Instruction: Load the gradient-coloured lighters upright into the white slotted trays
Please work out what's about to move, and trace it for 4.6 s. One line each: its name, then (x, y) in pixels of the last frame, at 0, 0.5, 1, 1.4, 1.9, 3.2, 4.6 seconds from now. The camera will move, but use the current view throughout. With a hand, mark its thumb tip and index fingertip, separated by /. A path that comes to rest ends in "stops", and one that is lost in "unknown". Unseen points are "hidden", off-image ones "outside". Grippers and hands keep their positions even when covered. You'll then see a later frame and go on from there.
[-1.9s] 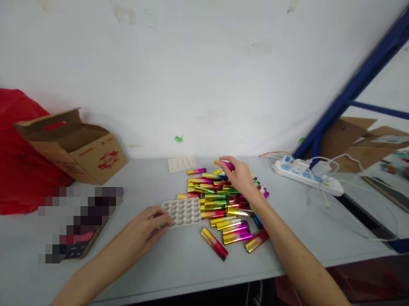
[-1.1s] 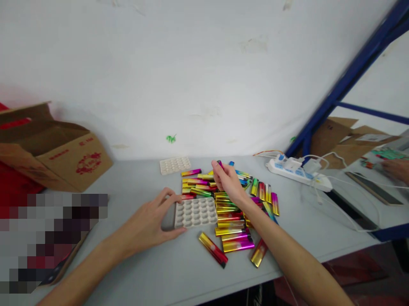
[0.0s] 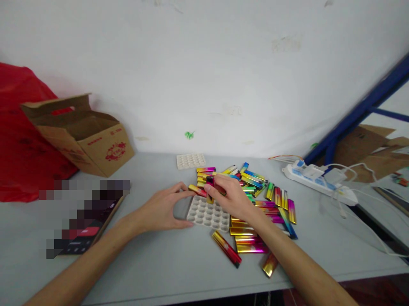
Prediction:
purple-gold lighter: (210, 187) (199, 194) (192, 192) stops
red-gold lighter: (271, 263) (271, 263) (271, 263) (271, 257) (254, 189) (203, 195) (196, 194)
left hand: (192, 224)/(199, 197) (194, 227)/(190, 206) (189, 226)/(182, 209) (191, 225)/(183, 209) (192, 225)/(190, 204) stops
right hand: (203, 186)/(216, 196) (193, 199)/(200, 198) (269, 240)/(250, 235) (281, 262)/(265, 254) (252, 183)/(251, 187) (201, 190)/(207, 196) (227, 261)/(227, 252)

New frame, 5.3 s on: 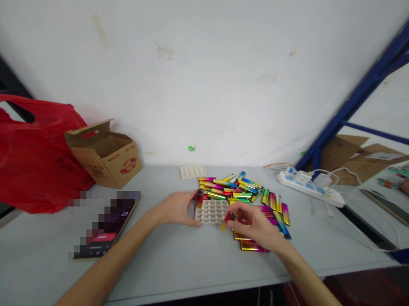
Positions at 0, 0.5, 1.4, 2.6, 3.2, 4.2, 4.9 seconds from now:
red-gold lighter: (228, 219) (218, 181) (214, 189) (203, 205) (200, 204) stops
blue-gold lighter: hidden hidden hidden hidden (217, 191) (226, 185) (226, 192)
right hand: (227, 222)/(226, 217) (216, 169)/(212, 176) (214, 178)/(207, 187) (199, 208)/(201, 202) (210, 195)/(216, 202) (222, 178)/(224, 185) (224, 176)/(224, 198)

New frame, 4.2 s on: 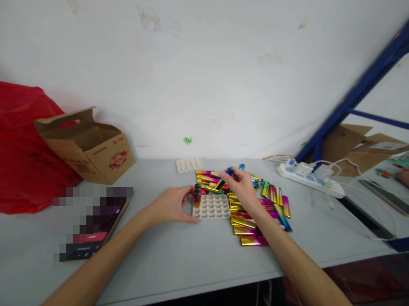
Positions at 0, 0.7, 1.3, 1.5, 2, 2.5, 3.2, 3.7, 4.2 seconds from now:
blue-gold lighter: (224, 178) (225, 186) (223, 184) (220, 184) (202, 202) (200, 205) (197, 206) stops
blue-gold lighter: hidden hidden hidden hidden hidden hidden (220, 178) (224, 178) (228, 173)
right hand: (220, 171)/(223, 178) (222, 169)/(223, 193) (221, 170)/(217, 190) (219, 175)/(211, 185) (196, 206)/(200, 203) (196, 209)/(202, 204) (223, 180)/(219, 175) (226, 181)/(221, 177) (224, 171)/(221, 171)

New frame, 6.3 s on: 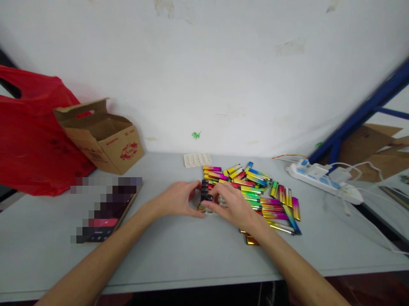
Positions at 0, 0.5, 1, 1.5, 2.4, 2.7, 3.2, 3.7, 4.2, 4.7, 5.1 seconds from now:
purple-gold lighter: hidden hidden hidden (225, 179) (238, 180) (234, 176) (235, 180) (236, 184) (227, 183) (216, 183) (212, 187)
right hand: (202, 206)/(211, 202) (205, 209)/(207, 199) (216, 188)/(213, 180) (226, 180)/(222, 174) (236, 163)/(234, 172) (230, 166)/(226, 174) (228, 172)/(231, 191) (228, 170)/(231, 190) (221, 173)/(220, 183) (212, 184)/(212, 181) (211, 190)/(210, 184)

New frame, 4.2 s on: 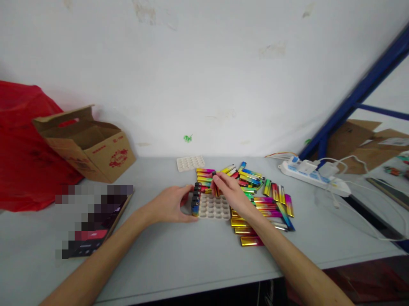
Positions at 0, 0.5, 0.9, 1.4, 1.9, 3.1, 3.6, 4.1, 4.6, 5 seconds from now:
purple-gold lighter: (215, 185) (203, 186) (199, 190) (200, 187) stops
green-gold lighter: hidden hidden hidden (216, 194) (219, 176) (224, 184) (213, 189) (208, 193) (204, 193) (204, 193)
right hand: (212, 175)/(213, 186) (205, 187)/(205, 184) (204, 193)/(203, 187) (216, 194)/(214, 194) (216, 177)/(214, 175) (214, 178)/(224, 191) (207, 185)/(213, 192) (202, 197)/(206, 193) (234, 176)/(234, 171) (233, 179)/(232, 177)

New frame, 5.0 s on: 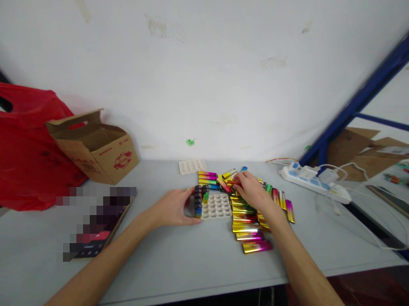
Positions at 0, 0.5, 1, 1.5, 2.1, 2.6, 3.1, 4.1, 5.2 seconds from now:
red-gold lighter: (233, 180) (230, 177) (227, 181) (228, 187) (224, 186) (214, 198) (210, 200) (206, 202) (206, 202)
right hand: (235, 183)/(233, 181) (225, 178)/(225, 175) (224, 173)/(221, 179) (225, 172)/(229, 195) (224, 174)/(219, 191) (207, 196)/(213, 196) (204, 203)/(209, 199) (233, 175)/(226, 175) (224, 171)/(224, 189)

